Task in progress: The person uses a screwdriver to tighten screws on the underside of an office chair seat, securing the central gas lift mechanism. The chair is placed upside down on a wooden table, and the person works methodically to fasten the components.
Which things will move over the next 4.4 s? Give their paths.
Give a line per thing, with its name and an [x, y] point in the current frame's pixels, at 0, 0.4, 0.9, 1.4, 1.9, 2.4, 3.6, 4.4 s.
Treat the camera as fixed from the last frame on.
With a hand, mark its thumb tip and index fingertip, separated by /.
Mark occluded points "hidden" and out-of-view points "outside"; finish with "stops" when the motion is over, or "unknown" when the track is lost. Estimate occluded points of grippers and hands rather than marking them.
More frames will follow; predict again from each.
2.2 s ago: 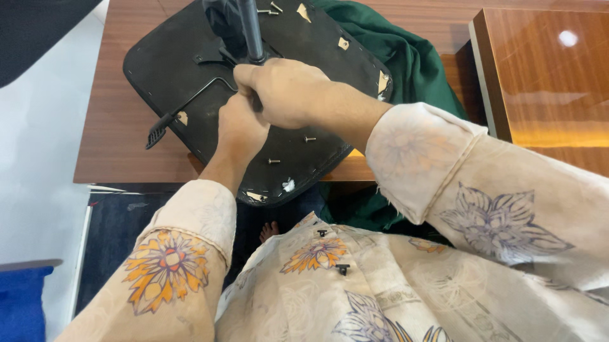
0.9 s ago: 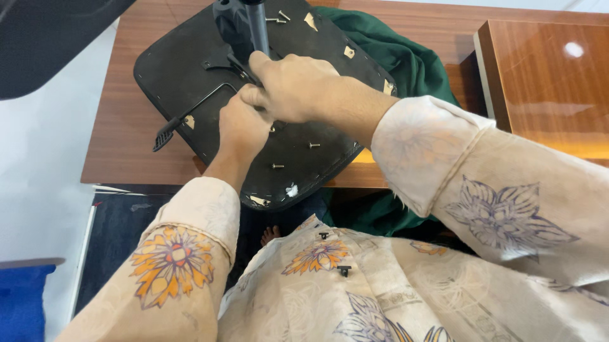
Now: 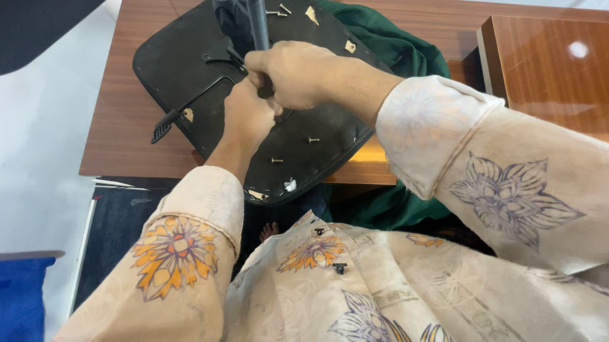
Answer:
dark-handled screwdriver: [265, 88] [262, 94] [260, 96] [257, 97] [254, 99] [256, 96] [262, 98] [261, 103]
left hand: [278, 100]/[276, 87] [277, 106]/[269, 80] [277, 105]/[264, 81] [278, 102]/[269, 89] [274, 103]/[263, 92] [276, 100]/[266, 92] [277, 108]/[270, 89] [278, 106]/[270, 96]
right hand: [274, 104]/[263, 81] [265, 97]/[265, 73] [261, 93]/[264, 74] [252, 88]/[273, 79] [246, 87]/[266, 78] [252, 81]/[271, 71] [256, 90]/[262, 79] [264, 118]/[258, 95]

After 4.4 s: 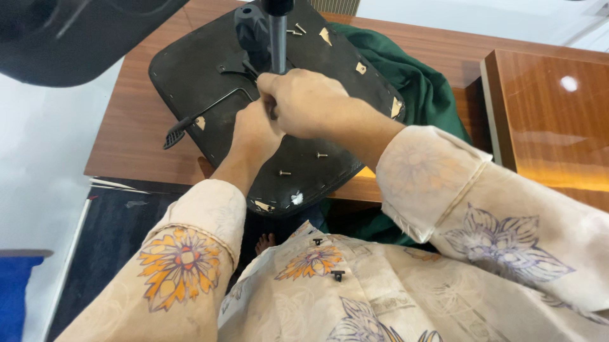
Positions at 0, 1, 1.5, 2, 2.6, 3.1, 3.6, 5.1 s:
dark-handled screwdriver: [272, 110] [281, 91] [281, 79] [276, 82] [276, 83] [278, 88] [263, 109] [269, 108]
left hand: [287, 114]/[280, 103] [309, 258]/[305, 257] [310, 263]/[307, 263] [313, 262]/[311, 262] [316, 263]/[316, 266] [275, 154]/[271, 154] [273, 109]/[268, 97] [287, 110]/[279, 103]
right hand: [275, 125]/[271, 102] [292, 102]/[281, 100] [283, 90]/[281, 65] [272, 95]/[272, 74] [274, 93]/[275, 72] [284, 98]/[270, 83] [260, 98]/[275, 78] [261, 93]/[284, 76]

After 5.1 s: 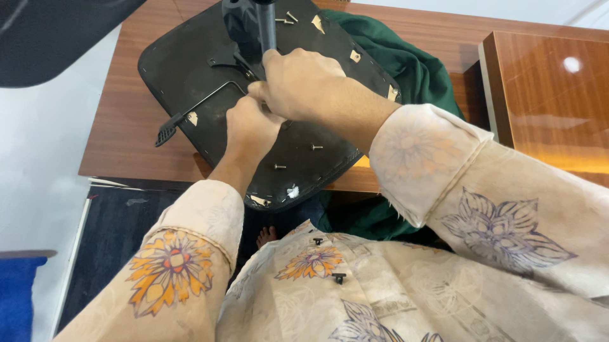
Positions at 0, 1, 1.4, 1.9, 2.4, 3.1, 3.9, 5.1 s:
right hand: [255, 90]/[278, 72] [250, 90]/[271, 70] [248, 91]/[270, 69] [245, 85]/[271, 68] [249, 81]/[273, 65] [261, 90]/[273, 69] [252, 95]/[269, 71] [263, 102]/[274, 82]

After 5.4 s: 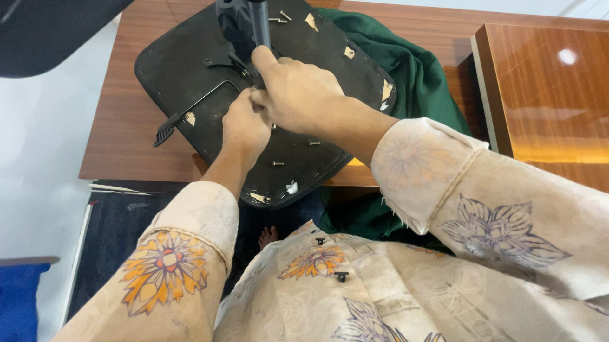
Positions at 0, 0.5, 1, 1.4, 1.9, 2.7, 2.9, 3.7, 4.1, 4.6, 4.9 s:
dark-handled screwdriver: [257, 106] [257, 103] [257, 95] [258, 101] [259, 102] [261, 102] [261, 101] [261, 94] [258, 97] stops
left hand: [272, 107]/[267, 97] [274, 105]/[269, 93] [269, 112]/[262, 97] [271, 109]/[264, 94] [271, 111]/[261, 96] [279, 105]/[272, 95] [272, 107]/[269, 94] [276, 97]/[264, 71] [270, 96]/[259, 79] stops
right hand: [257, 100]/[268, 73] [248, 99]/[264, 62] [247, 95]/[246, 68] [261, 112]/[254, 94] [263, 119]/[252, 99] [253, 92]/[269, 72] [266, 113]/[257, 90] [265, 108]/[256, 74] [261, 95]/[267, 73] [258, 90]/[262, 74] [248, 86]/[260, 71]

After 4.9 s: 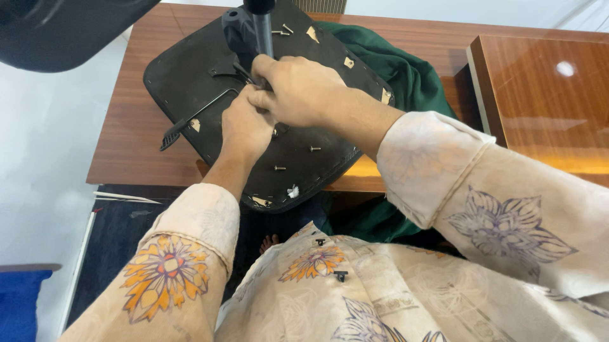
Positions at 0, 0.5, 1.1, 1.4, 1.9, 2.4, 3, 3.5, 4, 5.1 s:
dark-handled screwdriver: [262, 108] [266, 105] [266, 89] [274, 91] [269, 89] [267, 104] [258, 109] [261, 100] [264, 97] [259, 102]
left hand: [275, 109]/[267, 90] [281, 112]/[273, 96] [284, 112]/[277, 92] [287, 118]/[283, 100] [288, 113]/[271, 95] [289, 110]/[274, 95] [283, 115]/[270, 103] [282, 113]/[272, 91] [282, 103]/[272, 86] [283, 109]/[266, 90]
right hand: [253, 96]/[265, 82] [258, 97]/[272, 84] [257, 98]/[269, 85] [265, 102]/[278, 86] [262, 96]/[276, 85] [258, 100]/[273, 89] [246, 95]/[270, 89] [262, 109]/[269, 90] [267, 113]/[262, 89] [258, 104]/[268, 84]

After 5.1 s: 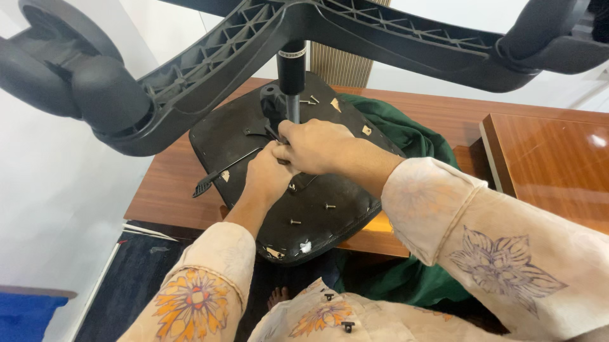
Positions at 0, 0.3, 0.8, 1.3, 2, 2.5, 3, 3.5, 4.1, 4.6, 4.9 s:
dark-handled screwdriver: [283, 160] [283, 157] [285, 159] [287, 164] [287, 171] [290, 174] [290, 172] [293, 157] [296, 156] [283, 161] [280, 172]
left hand: [302, 165]/[288, 149] [300, 162]/[291, 147] [301, 164]/[294, 153] [303, 169]/[296, 157] [298, 170]/[295, 159] [296, 171]/[294, 166] [298, 172]/[297, 163] [294, 173]/[294, 153] [284, 173]/[284, 155] [290, 169]/[285, 155] [294, 173]/[285, 160]
right hand: [282, 162]/[291, 146] [282, 172]/[278, 155] [286, 175]/[284, 156] [290, 180]/[287, 158] [282, 163]/[291, 150] [278, 164]/[294, 152] [288, 175]/[288, 157] [293, 157]/[294, 142] [299, 159]/[292, 145] [284, 175]/[285, 153] [272, 166]/[283, 152]

